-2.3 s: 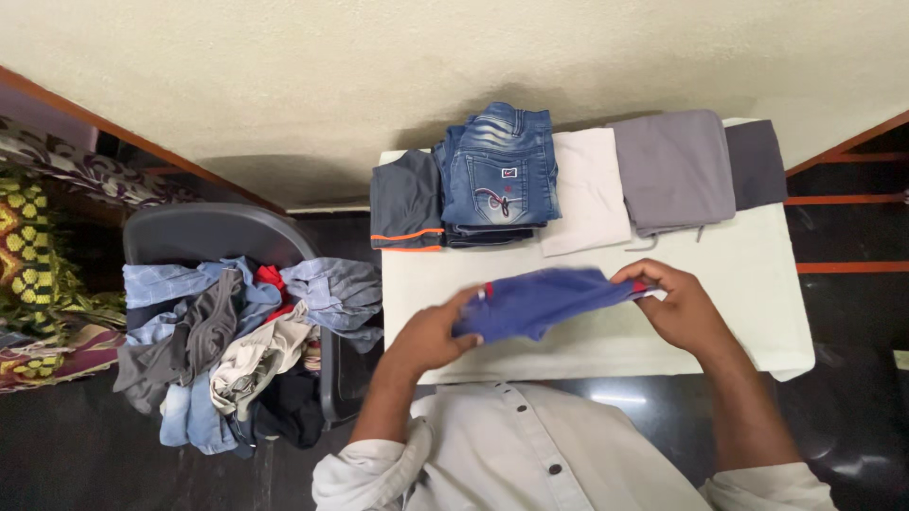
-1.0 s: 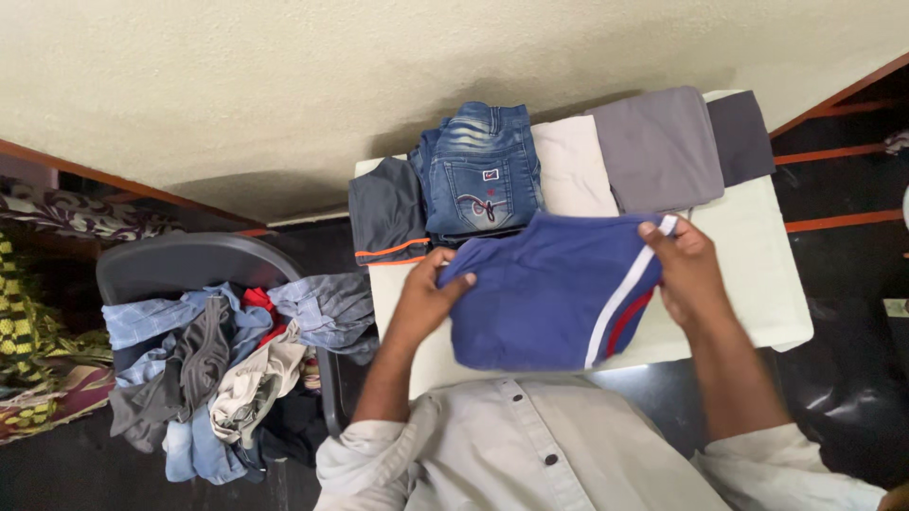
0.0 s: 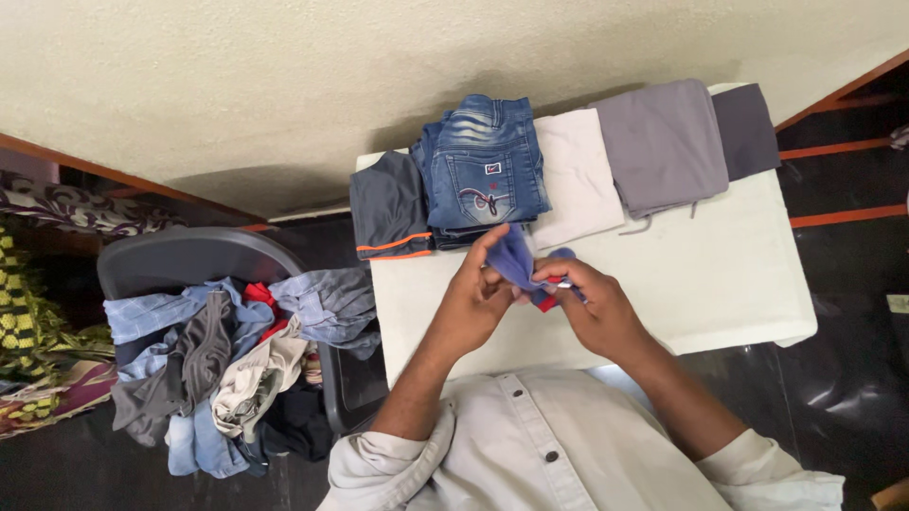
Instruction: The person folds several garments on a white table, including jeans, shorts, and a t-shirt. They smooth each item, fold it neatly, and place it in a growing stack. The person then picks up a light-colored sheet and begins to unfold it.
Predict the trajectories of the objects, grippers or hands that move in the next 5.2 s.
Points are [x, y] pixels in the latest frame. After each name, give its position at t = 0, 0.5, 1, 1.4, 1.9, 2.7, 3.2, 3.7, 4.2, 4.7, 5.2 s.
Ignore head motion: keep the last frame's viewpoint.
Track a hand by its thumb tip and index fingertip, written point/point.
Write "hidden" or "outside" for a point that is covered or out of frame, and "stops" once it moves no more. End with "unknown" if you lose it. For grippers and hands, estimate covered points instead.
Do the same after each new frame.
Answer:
blue shorts with red and white stripes: [525, 270] [552, 294] [530, 307] [527, 319] [541, 319] [528, 279] [528, 282] [543, 292] [608, 263] [604, 314] [565, 277]
left hand: [522, 294]/[508, 225] [516, 301]/[503, 282] [502, 289]/[509, 276] [508, 310]/[512, 268] [469, 325]/[477, 308] [495, 291]/[478, 295] [501, 304]/[492, 292] [529, 304]/[517, 260] [489, 292]/[495, 271] [482, 305]/[502, 305] [448, 273]/[448, 257]
right hand: [552, 288]/[537, 276] [598, 265]/[578, 252] [547, 347]/[528, 278] [533, 312]/[521, 280] [611, 294]/[589, 275] [563, 286]/[575, 278] [539, 329]/[545, 276] [560, 271]/[547, 265] [696, 218]/[684, 212] [714, 239]/[681, 241] [657, 271]/[653, 274]

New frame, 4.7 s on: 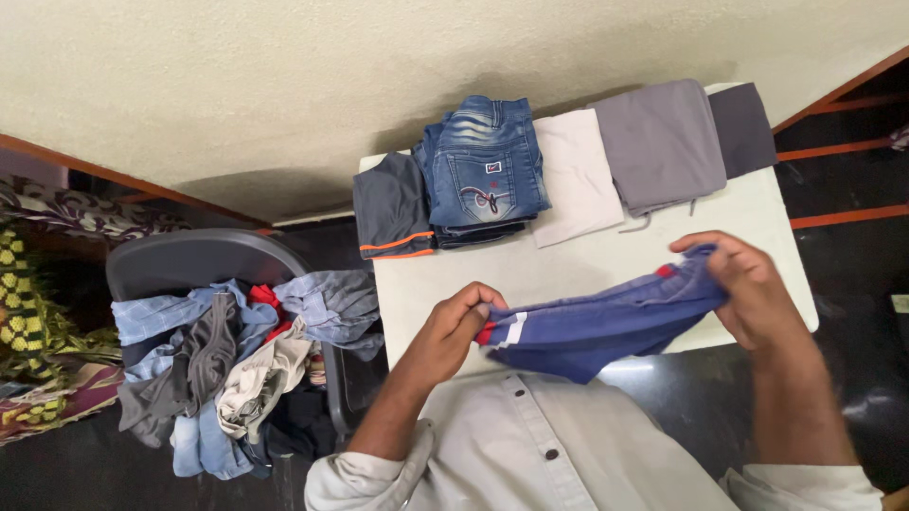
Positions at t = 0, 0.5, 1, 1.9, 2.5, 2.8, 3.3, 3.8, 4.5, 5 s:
blue shorts with red and white stripes: [604, 324] [565, 286] [543, 308] [495, 307] [499, 298] [481, 310] [531, 304] [551, 325] [524, 264] [530, 279]
left hand: [482, 312]/[502, 313] [450, 280]/[450, 265] [437, 289]/[452, 265] [436, 294]/[446, 281] [411, 299]/[411, 275] [393, 303]/[411, 283] [427, 319]/[436, 303] [433, 313]/[430, 314] [518, 284]/[530, 269] [571, 340]/[565, 316]
right hand: [713, 251]/[680, 252] [657, 282]/[653, 285] [611, 296]/[647, 300] [551, 309]/[550, 297] [509, 334]/[500, 309] [550, 296]/[544, 285] [632, 285]/[626, 268] [660, 289]/[644, 285] [541, 309]/[533, 278] [555, 283]/[543, 272]

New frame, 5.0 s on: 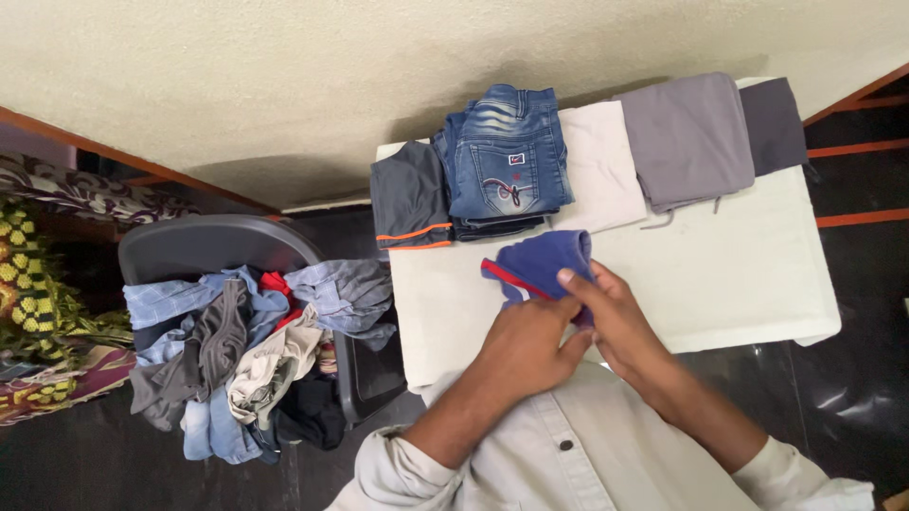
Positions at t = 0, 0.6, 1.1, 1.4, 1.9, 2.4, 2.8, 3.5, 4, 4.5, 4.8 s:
blue shorts with red and white stripes: [544, 270] [545, 273] [538, 283] [538, 286] [531, 288] [527, 292] [525, 290] [534, 289] [561, 299] [521, 300] [524, 301]
left hand: [584, 333]/[579, 309] [442, 265]/[494, 277] [473, 285]/[465, 269] [497, 311]/[471, 303] [472, 311]/[472, 311] [483, 298]/[462, 282] [464, 255]/[457, 256] [491, 305]/[479, 303] [502, 324]/[500, 333] [496, 303]/[496, 323] [510, 316]/[507, 310]
right hand: [570, 275]/[557, 264] [611, 254]/[590, 227] [597, 291]/[592, 263] [597, 294]/[612, 265] [590, 319]/[581, 306] [579, 320]/[574, 299] [581, 297]/[584, 259] [585, 296]/[599, 288] [612, 292]/[613, 274] [541, 305]/[546, 278] [543, 304]/[561, 294]

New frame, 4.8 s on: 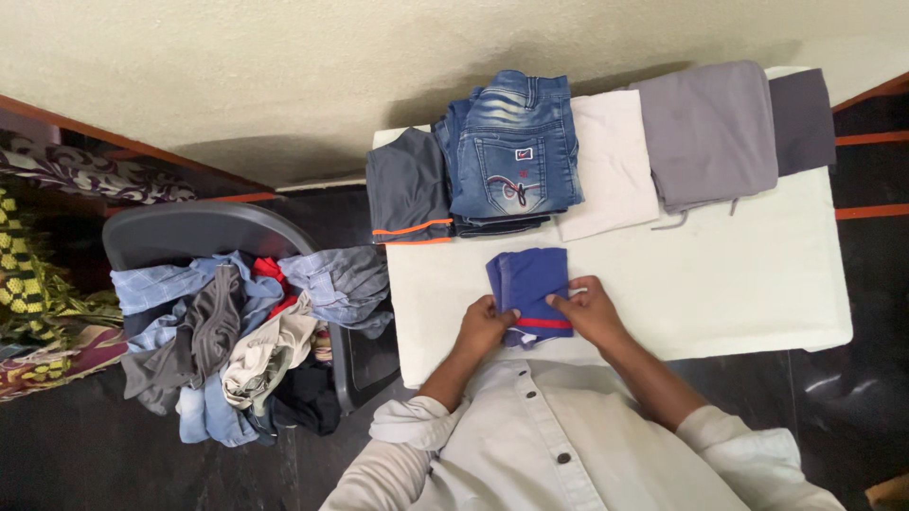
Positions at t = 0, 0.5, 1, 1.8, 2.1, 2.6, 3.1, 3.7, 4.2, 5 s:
blue shorts with red and white stripes: [531, 294] [471, 280] [407, 162] [385, 154] [374, 177] stops
dark gray shorts with white logo: [199, 336] [199, 336] [199, 336] [199, 336] [199, 336] [160, 357] [182, 345] [324, 280] [444, 233] [653, 207]
left hand: [517, 311]/[513, 304] [446, 305]/[448, 274] [390, 192]/[378, 170] [345, 214]/[333, 201] [250, 276]/[238, 265] [137, 340]/[84, 342] [159, 330]/[140, 313] [188, 302]/[169, 286] [287, 274]/[266, 252] [415, 232]/[415, 222]
right hand: [552, 299]/[570, 288] [482, 295]/[480, 252] [430, 178]/[435, 121] [372, 206]/[353, 170] [282, 269]/[257, 245] [182, 312]/[165, 291] [180, 315]/[144, 280] [263, 272]/[246, 259] [487, 244]/[462, 213] [800, 245]/[802, 237]

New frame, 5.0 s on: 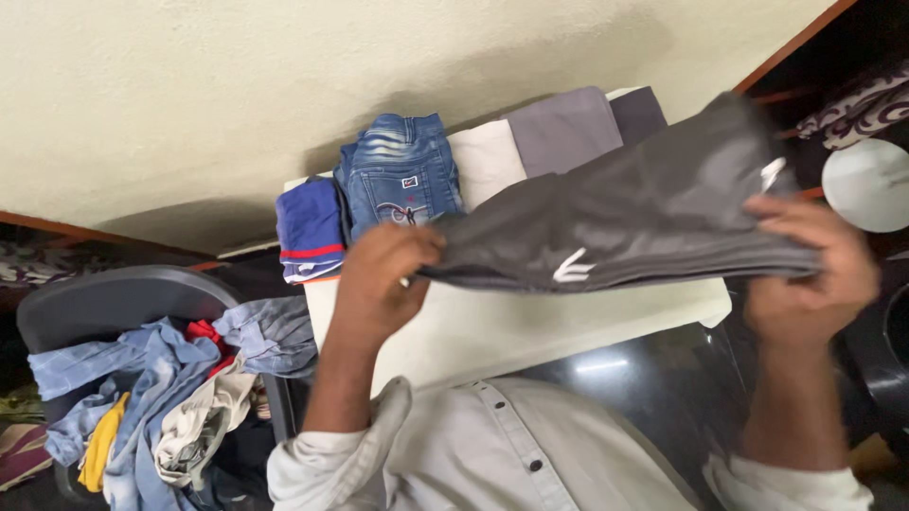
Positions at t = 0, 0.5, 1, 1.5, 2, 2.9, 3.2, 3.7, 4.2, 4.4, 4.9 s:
dark gray shorts with white logo: [625, 220] [566, 275] [556, 240] [556, 244] [550, 324] [523, 298] [523, 296] [506, 302] [532, 300] [530, 297] [473, 313]
left hand: [426, 269]/[429, 259] [468, 333]/[482, 320] [539, 307]/[547, 285] [535, 298]/[552, 274] [510, 348]/[517, 319] [431, 307]/[402, 303] [438, 302]/[433, 289] [413, 320]/[387, 309] [423, 334]/[418, 334] [420, 331]/[417, 330] [399, 313]/[416, 324]
right hand: [772, 228]/[771, 222] [689, 309]/[675, 286] [563, 300]/[556, 273] [549, 320]/[551, 280] [586, 311]/[555, 299] [615, 269]/[630, 251] [613, 261]/[614, 254] [595, 278]/[602, 266] [619, 270]/[623, 255] [610, 266]/[613, 248] [482, 335]/[474, 314]

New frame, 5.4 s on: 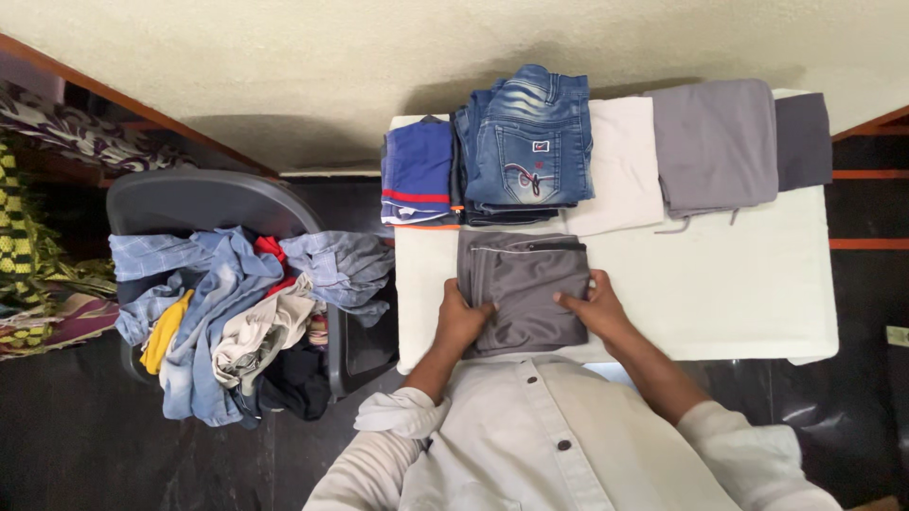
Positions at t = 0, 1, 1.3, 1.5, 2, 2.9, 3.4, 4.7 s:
dark gray shorts with white logo: [525, 294] [523, 298] [515, 296] [500, 289] [497, 300] [463, 202] [433, 119] [402, 151]
left hand: [494, 306]/[465, 285] [491, 311]/[483, 284] [497, 316]/[484, 291] [486, 305]/[489, 290] [491, 295]/[487, 284] [446, 213]/[439, 189] [424, 145]/[415, 125] [329, 236]/[308, 211]
right hand: [558, 294]/[578, 276] [548, 310]/[573, 267] [535, 306]/[560, 254] [487, 341]/[505, 269] [497, 380]/[490, 328] [469, 241]/[495, 180] [439, 186]/[434, 139] [341, 247]/[335, 214]

